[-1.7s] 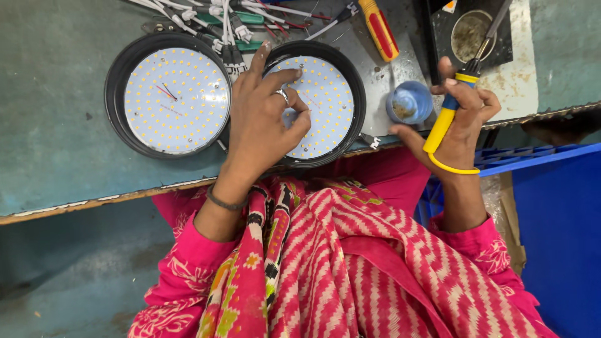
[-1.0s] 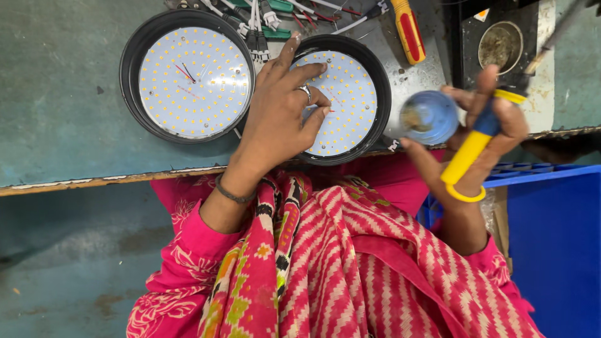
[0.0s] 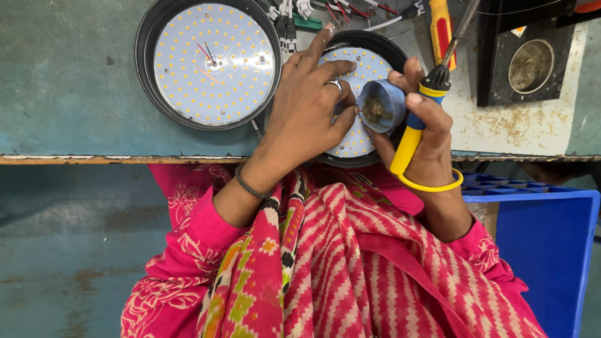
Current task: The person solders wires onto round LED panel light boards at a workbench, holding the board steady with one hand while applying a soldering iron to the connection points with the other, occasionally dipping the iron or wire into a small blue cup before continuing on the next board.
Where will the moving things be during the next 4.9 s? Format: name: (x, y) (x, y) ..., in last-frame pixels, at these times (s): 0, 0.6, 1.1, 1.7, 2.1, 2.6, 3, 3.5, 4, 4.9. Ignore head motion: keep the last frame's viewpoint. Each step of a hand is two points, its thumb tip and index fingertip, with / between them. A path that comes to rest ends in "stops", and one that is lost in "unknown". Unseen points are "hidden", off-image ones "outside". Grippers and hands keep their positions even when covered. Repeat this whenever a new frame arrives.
yellow and blue soldering iron: (424, 108) (422, 108) (550, 131) (527, 140) (516, 154) (471, 144) (469, 145) (481, 147) (468, 141) (504, 72)
small blue cup: (381, 105) (380, 106) (481, 108) (464, 112) stops
round LED panel in black housing: (353, 99) (353, 98) (351, 99) (347, 100) (346, 99) (354, 98) (355, 98) (355, 98) (355, 99) (337, 104)
left hand: (352, 110)/(343, 106) (352, 110)/(344, 105) (346, 106)/(335, 107) (338, 105)/(327, 108) (338, 104)/(328, 106) (344, 104)/(336, 103) (346, 104)/(338, 103) (344, 105)/(339, 101) (344, 105)/(338, 101) (329, 108)/(320, 108)
right hand: (367, 126)/(411, 103) (365, 126)/(408, 105) (445, 132)/(550, 128) (457, 133)/(530, 134) (519, 172)/(530, 139) (468, 135)/(464, 132) (462, 132)/(458, 130) (467, 133)/(465, 127) (459, 130)/(458, 125) (493, 62)/(504, 63)

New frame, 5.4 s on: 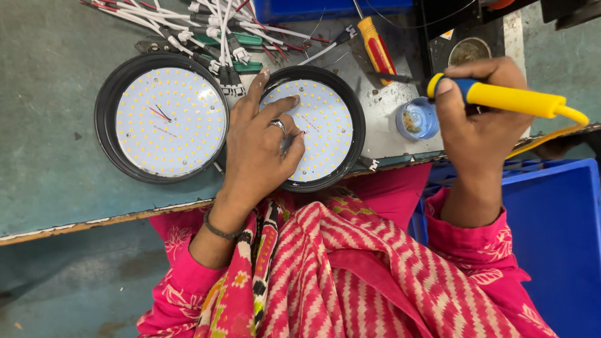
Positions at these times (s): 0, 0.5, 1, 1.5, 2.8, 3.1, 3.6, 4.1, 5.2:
yellow and blue soldering iron: (456, 89) (445, 74) (501, 117) (444, 120) (444, 122) (453, 120) (450, 118) (437, 120) (437, 124)
round LED panel in black housing: (304, 129) (305, 128) (308, 126) (316, 121) stops
left hand: (296, 134)/(286, 135) (298, 133)/(288, 133) (301, 134)/(293, 132) (307, 130)/(302, 129) stops
right hand: (447, 82)/(453, 81) (435, 69)/(445, 69) (492, 109)/(500, 107) (439, 110)/(445, 110) (437, 115)/(444, 112) (448, 111)/(456, 109) (445, 111)/(451, 109) (432, 114)/(438, 113) (430, 118)/(438, 111)

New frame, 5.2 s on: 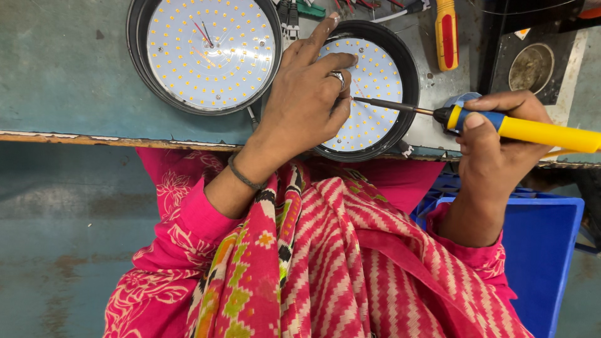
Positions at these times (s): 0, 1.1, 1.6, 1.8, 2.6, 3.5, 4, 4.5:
yellow and blue soldering iron: (479, 121) (522, 151) (496, 154) (497, 166) (411, 129) (441, 120) (479, 130) (472, 125)
small blue cup: (462, 105) (462, 105) (462, 105) (462, 105) (462, 105) (462, 105) (462, 105) (444, 126)
round LED panel in black housing: (353, 91) (345, 88) (335, 92) (339, 98) (348, 115) (352, 102) stops
left hand: (342, 97)/(337, 93) (328, 73)/(339, 67) (314, 145)/(307, 142) (308, 124)/(293, 116) (333, 127)/(345, 119) (352, 116)/(349, 108) (340, 107)/(335, 105) (342, 107)/(337, 103)
right hand: (475, 113)/(484, 109) (530, 160)/(530, 141) (500, 166)/(505, 144) (490, 176)/(508, 153) (393, 139)/(415, 117) (413, 126)/(443, 112) (435, 134)/(477, 123) (409, 136)/(469, 120)

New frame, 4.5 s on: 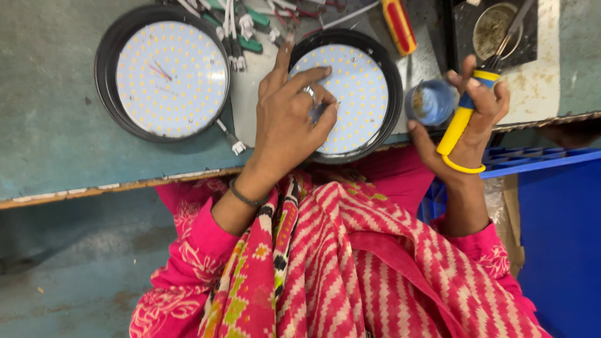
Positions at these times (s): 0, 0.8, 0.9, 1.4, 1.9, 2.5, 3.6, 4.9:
yellow and blue soldering iron: (474, 94) (443, 72) (435, 77) (420, 88) (417, 93) (421, 93) (527, 93) (490, 122)
small blue cup: (433, 102) (377, 106) (372, 106) (360, 100) (358, 103) (360, 104) (444, 83) (438, 96)
left hand: (331, 106)/(326, 103) (340, 103)/(335, 99) (340, 103)/(337, 98) (340, 105)/(336, 101) (341, 107)/(336, 101) (342, 107)/(336, 102) (333, 108)/(329, 107) (341, 102)/(338, 102)
right hand: (411, 120)/(468, 90) (373, 119)/(443, 74) (369, 120)/(430, 77) (365, 120)/(407, 88) (364, 123)/(403, 93) (363, 124)/(406, 94) (428, 107)/(532, 91) (493, 115)/(486, 114)

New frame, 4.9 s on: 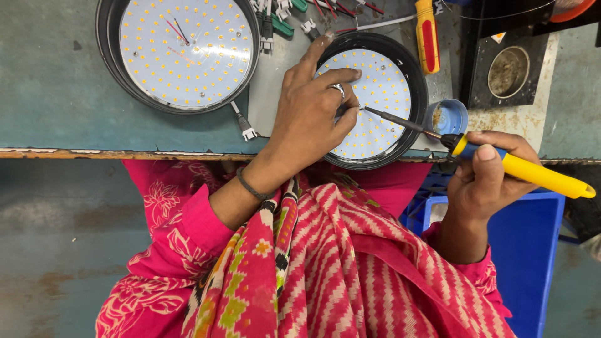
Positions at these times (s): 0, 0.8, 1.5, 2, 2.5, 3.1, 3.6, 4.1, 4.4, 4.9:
yellow and blue soldering iron: (484, 154) (488, 155) (511, 108) (493, 72) (505, 89) (500, 134) (481, 136) (487, 139) (480, 138) (492, 142)
round LED panel in black housing: (361, 100) (359, 100) (328, 107) (332, 107) (334, 107) (354, 100) stops
left hand: (351, 108)/(347, 107) (350, 108)/(345, 108) (318, 115)/(316, 111) (320, 116)/(318, 112) (323, 113)/(319, 112) (344, 108)/(338, 105) stops
right hand: (489, 148)/(480, 146) (494, 150)/(490, 138) (512, 101)/(522, 101) (482, 61)/(496, 57) (504, 86)/(512, 87) (513, 125)/(508, 132) (485, 126)/(490, 131) (490, 128)/(502, 127) (484, 127)/(495, 127) (491, 131)/(500, 131)

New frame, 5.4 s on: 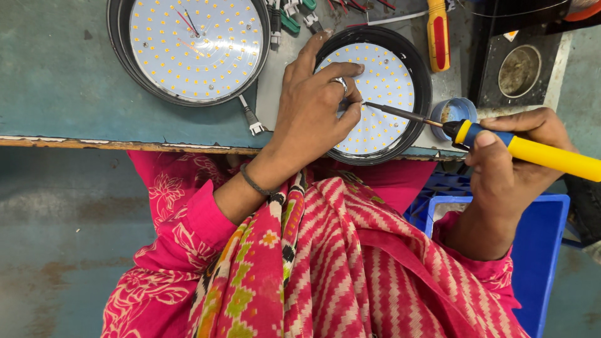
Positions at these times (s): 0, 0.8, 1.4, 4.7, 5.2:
round LED panel in black housing: (364, 96) (366, 96) (365, 95) hidden outside
round LED panel in black housing: (191, 35) (191, 35) (191, 35) (201, 46) (303, 99)
right hand: (489, 126)/(498, 130) (496, 125)/(506, 124) (506, 126)/(512, 129) (240, 112)/(244, 99) (318, 159)/(320, 152)

